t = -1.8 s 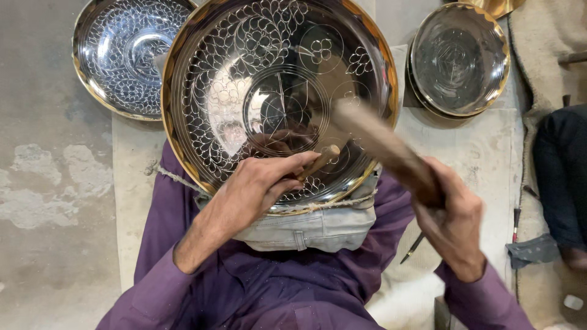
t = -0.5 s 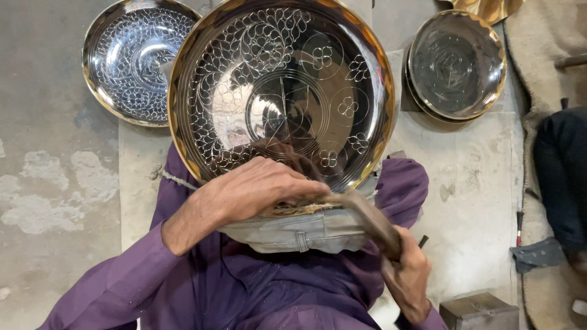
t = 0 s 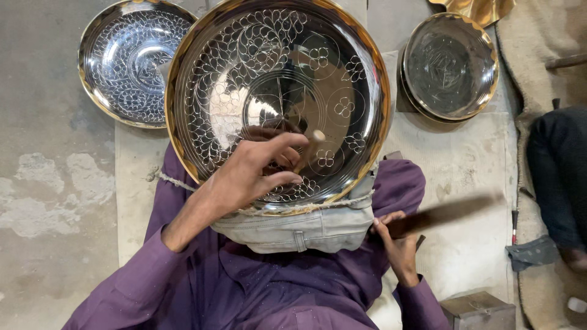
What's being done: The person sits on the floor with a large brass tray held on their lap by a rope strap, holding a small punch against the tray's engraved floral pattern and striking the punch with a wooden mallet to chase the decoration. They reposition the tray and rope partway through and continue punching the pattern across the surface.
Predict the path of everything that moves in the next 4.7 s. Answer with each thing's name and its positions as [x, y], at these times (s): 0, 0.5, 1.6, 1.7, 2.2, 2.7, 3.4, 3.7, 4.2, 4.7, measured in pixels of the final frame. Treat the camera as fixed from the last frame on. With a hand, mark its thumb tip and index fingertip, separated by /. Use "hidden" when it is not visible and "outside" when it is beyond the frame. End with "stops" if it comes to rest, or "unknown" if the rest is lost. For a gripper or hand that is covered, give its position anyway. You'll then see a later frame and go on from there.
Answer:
wooden mallet stick: [442, 213] [443, 164] [374, 109] [346, 120] [305, 85] [246, 85] [321, 107] [406, 96] [466, 154] [416, 195]
small engraving punch: [307, 149] [330, 180] [301, 154] [296, 153] [266, 158] [266, 160] [287, 153] [301, 157] [321, 172] [323, 176]
left hand: [299, 181]/[310, 142] [302, 192]/[331, 174] [292, 178]/[296, 145] [287, 177]/[290, 143] [283, 174]/[262, 147] [284, 176]/[263, 153] [289, 180]/[281, 146] [294, 183]/[298, 148] [298, 192]/[321, 157] [294, 193]/[321, 161]
right hand: [376, 221]/[384, 222] [394, 205]/[408, 197] [396, 177]/[404, 142] [407, 167]/[403, 128] [376, 142]/[372, 91] [369, 110]/[333, 78] [399, 135]/[389, 106] [407, 164]/[406, 125] [404, 208]/[409, 187] [389, 231]/[397, 212]

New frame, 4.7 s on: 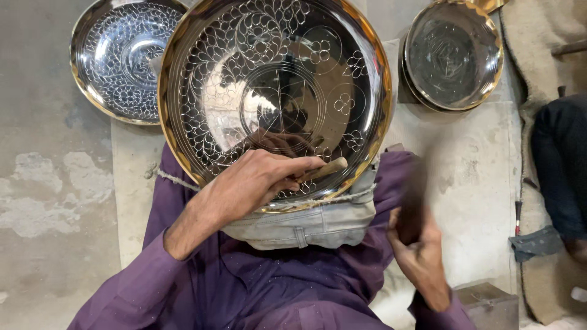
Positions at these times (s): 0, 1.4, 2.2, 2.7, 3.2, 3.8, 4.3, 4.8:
wooden mallet stick: [418, 188] [410, 174] [398, 134] [342, 93] [312, 93] [274, 93] [327, 65] [431, 84]
small engraving punch: [324, 171] [333, 174] [321, 155] [284, 143] [263, 151] [265, 153] [286, 145] [309, 149]
left hand: [294, 188]/[322, 155] [304, 183]/[333, 169] [297, 175]/[318, 147] [286, 166]/[280, 133] [282, 167]/[260, 140] [283, 166]/[263, 147] [289, 169]/[280, 138] [297, 176]/[303, 136]
right hand: [391, 225]/[399, 205] [400, 217]/[425, 192] [410, 186]/[423, 152] [405, 122]/[392, 84] [405, 117]/[372, 69] [371, 115]/[329, 62] [398, 125]/[384, 76] [414, 155]/[419, 114]

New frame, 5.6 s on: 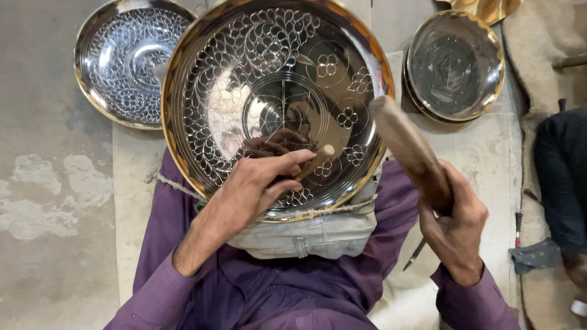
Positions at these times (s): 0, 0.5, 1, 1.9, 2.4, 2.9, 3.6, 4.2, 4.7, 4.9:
wooden mallet stick: [413, 156] [379, 162] [390, 180] [433, 186] [454, 182] [428, 171] [346, 58] [299, 125] [264, 114] [206, 93]
small engraving punch: [315, 162] [315, 166] [322, 172] [314, 154] [331, 175] [331, 167] [283, 143] [271, 155] [262, 160] [262, 162]
left hand: [299, 187]/[313, 148] [298, 190]/[317, 153] [297, 194]/[321, 158] [296, 179]/[313, 142] [303, 182]/[329, 168] [287, 172]/[324, 153] [286, 167]/[281, 136] [284, 168]/[267, 143] [284, 169]/[262, 156] [284, 169]/[264, 158]
right hand: [421, 194]/[441, 163] [418, 193]/[419, 162] [405, 212]/[413, 184] [409, 230]/[440, 203] [393, 207]/[415, 193] [398, 196]/[413, 182] [388, 117]/[378, 69] [378, 124]/[347, 85] [366, 121]/[334, 77] [378, 121]/[331, 72]

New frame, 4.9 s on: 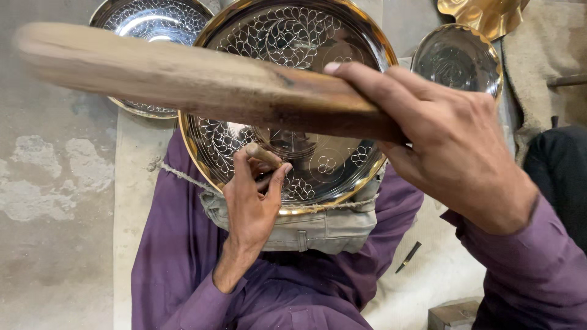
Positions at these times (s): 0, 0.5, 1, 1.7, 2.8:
wooden mallet stick: [220, 84] [252, 72] [330, 67] [346, 118] [368, 126]
small engraving punch: [266, 157] [274, 148] [287, 145] [302, 149] [313, 154]
left hand: [287, 165]/[268, 153] [289, 166]/[271, 142] [293, 167]/[284, 136] [296, 177]/[297, 139] [299, 178]/[312, 142]
right hand: [383, 123]/[343, 73] [382, 113]/[356, 78] [405, 118]/[391, 89] [405, 141]/[403, 116] [410, 168]/[408, 142]

